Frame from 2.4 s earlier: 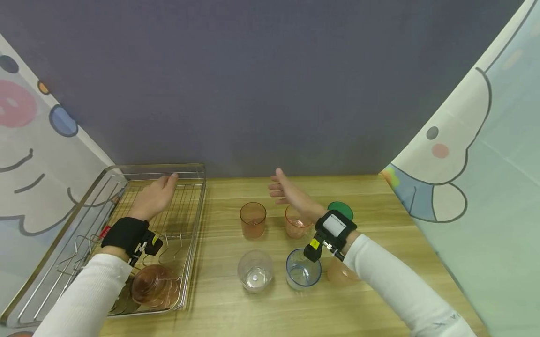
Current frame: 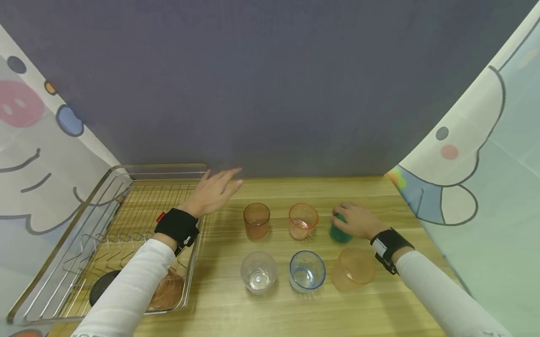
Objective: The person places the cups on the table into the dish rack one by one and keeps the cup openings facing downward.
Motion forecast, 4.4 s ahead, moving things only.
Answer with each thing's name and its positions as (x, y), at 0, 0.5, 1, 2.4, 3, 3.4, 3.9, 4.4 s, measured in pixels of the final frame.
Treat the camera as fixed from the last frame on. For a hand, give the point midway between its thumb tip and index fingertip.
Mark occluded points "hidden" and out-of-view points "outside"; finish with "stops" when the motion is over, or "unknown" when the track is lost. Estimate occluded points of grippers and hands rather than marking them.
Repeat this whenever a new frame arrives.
green translucent cup: (341, 228) (347, 229) (348, 231) (336, 201) (318, 195) (315, 195) (315, 194) (309, 194)
left hand: (237, 175) (229, 172) (223, 169) (242, 149) (283, 159) (310, 170) (319, 188) (315, 187)
right hand: (333, 221) (343, 217) (348, 218) (344, 183) (327, 175) (323, 174) (321, 175) (315, 176)

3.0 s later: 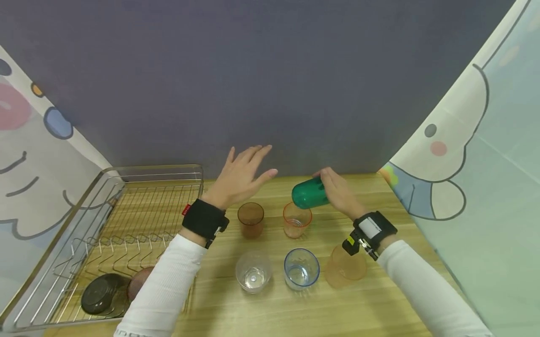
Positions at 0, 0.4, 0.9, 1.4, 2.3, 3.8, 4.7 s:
green translucent cup: (310, 193) (307, 193) (307, 193) (301, 192) (280, 190) (248, 182) hidden
left hand: (275, 158) (302, 169) (312, 186) (307, 185) (275, 175) (236, 165) unknown
right hand: (320, 173) (315, 173) (313, 174) (308, 174) (293, 174) (323, 161) unknown

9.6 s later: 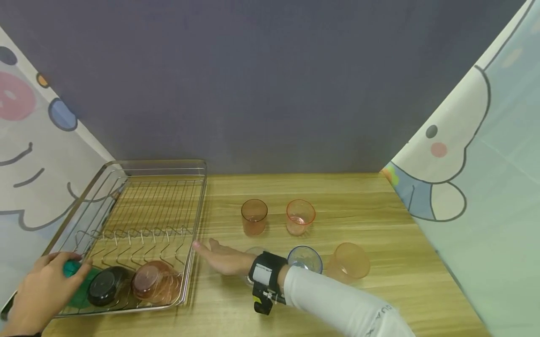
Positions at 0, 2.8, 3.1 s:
left hand: (74, 267) (135, 194) unknown

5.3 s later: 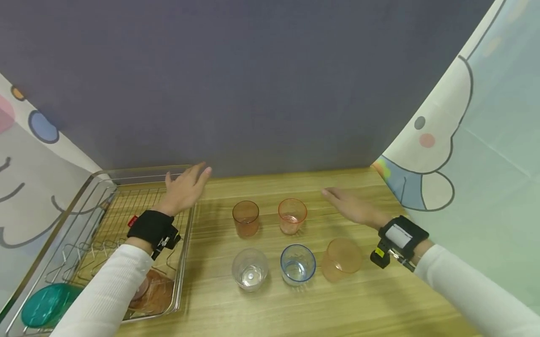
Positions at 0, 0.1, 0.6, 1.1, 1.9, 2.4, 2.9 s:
frosted pale pink cup: (341, 259) (341, 259) (338, 261) (347, 249) (351, 236) (349, 233) (338, 212)
left hand: (202, 166) (199, 167) (197, 168) (199, 170) (192, 164) (182, 149) (206, 139)
right hand: (325, 194) (322, 216) (325, 251) (344, 238) (352, 221) (352, 215) (345, 191)

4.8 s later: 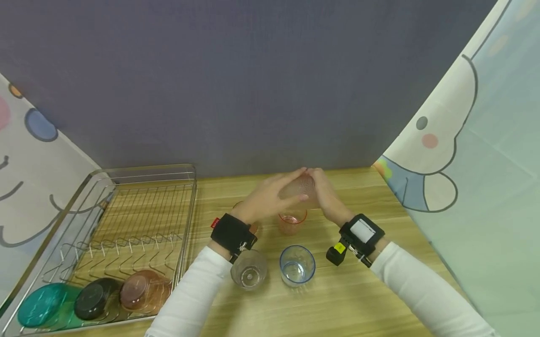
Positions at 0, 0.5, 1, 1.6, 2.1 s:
frosted pale pink cup: (295, 194) (287, 190) (278, 191) (254, 187) (249, 184)
left hand: (307, 183) (286, 183) (264, 178) (238, 173) (233, 168)
right hand: (309, 173) (304, 174) (291, 175) (306, 168) (306, 167)

